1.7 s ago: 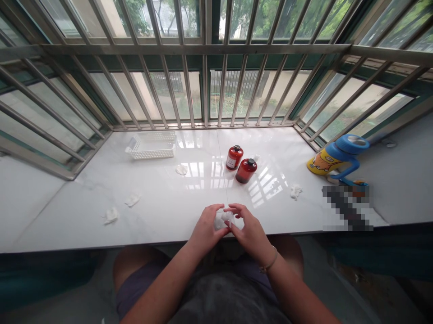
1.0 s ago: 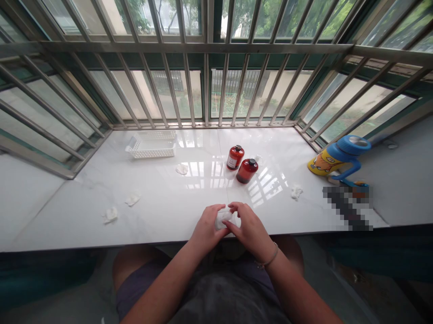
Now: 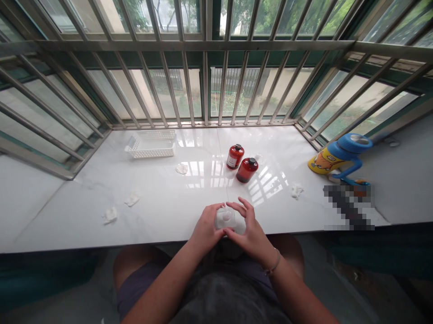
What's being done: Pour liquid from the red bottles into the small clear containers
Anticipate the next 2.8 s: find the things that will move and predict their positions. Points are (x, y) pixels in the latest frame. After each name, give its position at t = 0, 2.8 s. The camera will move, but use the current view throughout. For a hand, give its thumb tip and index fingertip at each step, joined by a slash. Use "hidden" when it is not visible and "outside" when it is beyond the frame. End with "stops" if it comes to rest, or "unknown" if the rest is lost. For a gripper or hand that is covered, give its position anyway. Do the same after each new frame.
right hand: (228, 229)/(239, 200) (236, 156)/(240, 147)

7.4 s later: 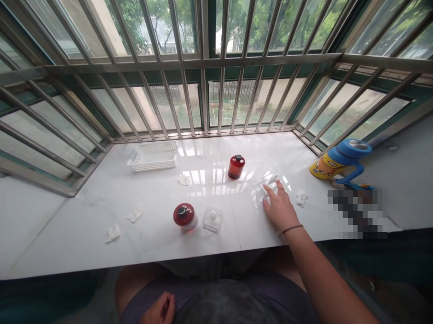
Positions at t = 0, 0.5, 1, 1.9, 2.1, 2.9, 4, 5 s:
small clear square container: (212, 220) (212, 220) (218, 225) (227, 229) (227, 230) (222, 236) stops
white pump cap: (213, 215) (213, 215) (217, 219) (228, 225) (228, 225) (223, 233) (225, 238) (237, 239)
clear container with white pump: (271, 184) (259, 173) stops
right hand: (265, 198)/(265, 186) (247, 193)/(247, 185) (211, 224)/(214, 218) (222, 230)/(227, 227) (223, 231)/(227, 226) (225, 240)/(224, 224) (233, 246)/(231, 235) (236, 244)/(236, 234)

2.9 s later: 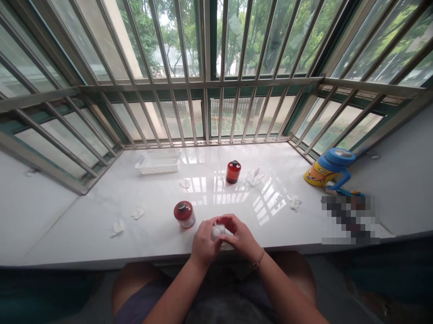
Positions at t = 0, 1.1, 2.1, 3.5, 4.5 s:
white pump cap: (219, 230) (219, 234) (228, 230) (299, 207) (296, 209)
left hand: (225, 238)/(219, 221) (223, 243)/(215, 231) (226, 245)/(216, 220) (226, 243)/(218, 224) (193, 217)/(178, 201)
right hand: (219, 235)/(219, 222) (226, 241)/(225, 231) (227, 235)/(228, 226) (296, 207)/(299, 204) (218, 254)/(219, 229)

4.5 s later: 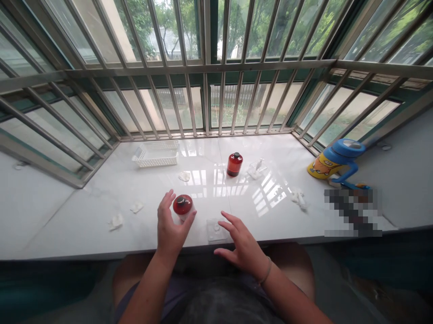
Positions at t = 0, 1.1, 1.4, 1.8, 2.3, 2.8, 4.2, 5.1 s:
small clear square container: (216, 231) (230, 211) stops
red bottle: (183, 207) (199, 213) stops
black bottle cap: (181, 201) (197, 209) (196, 210) (197, 209) (196, 209) (196, 208) (280, 206) (280, 206)
left hand: (193, 211)/(177, 195) (209, 214)/(197, 205) (210, 215)/(197, 204) (209, 214)/(197, 207) (210, 214)/(203, 207) (210, 215)/(198, 204) stops
right hand: (218, 248)/(219, 223) (226, 216)/(230, 201) (226, 216)/(230, 201) (226, 216)/(230, 201) (226, 216)/(230, 201) (226, 216)/(230, 201) (275, 206)/(277, 202) (249, 225)/(245, 221)

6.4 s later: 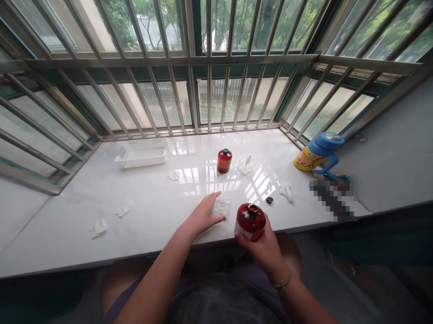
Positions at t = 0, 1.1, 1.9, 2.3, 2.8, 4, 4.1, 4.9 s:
small clear square container: (221, 209) (202, 232) (204, 235) stops
red bottle: (250, 223) (233, 225) (231, 225) (232, 224) (230, 222) stops
left hand: (225, 219)/(221, 193) (213, 245)/(202, 216) (212, 247)/(202, 219) stops
right hand: (236, 233)/(248, 211) (234, 229)/(235, 210) (239, 225)/(232, 209) (240, 223)/(231, 208) (240, 220)/(228, 208) (239, 217)/(225, 206) stops

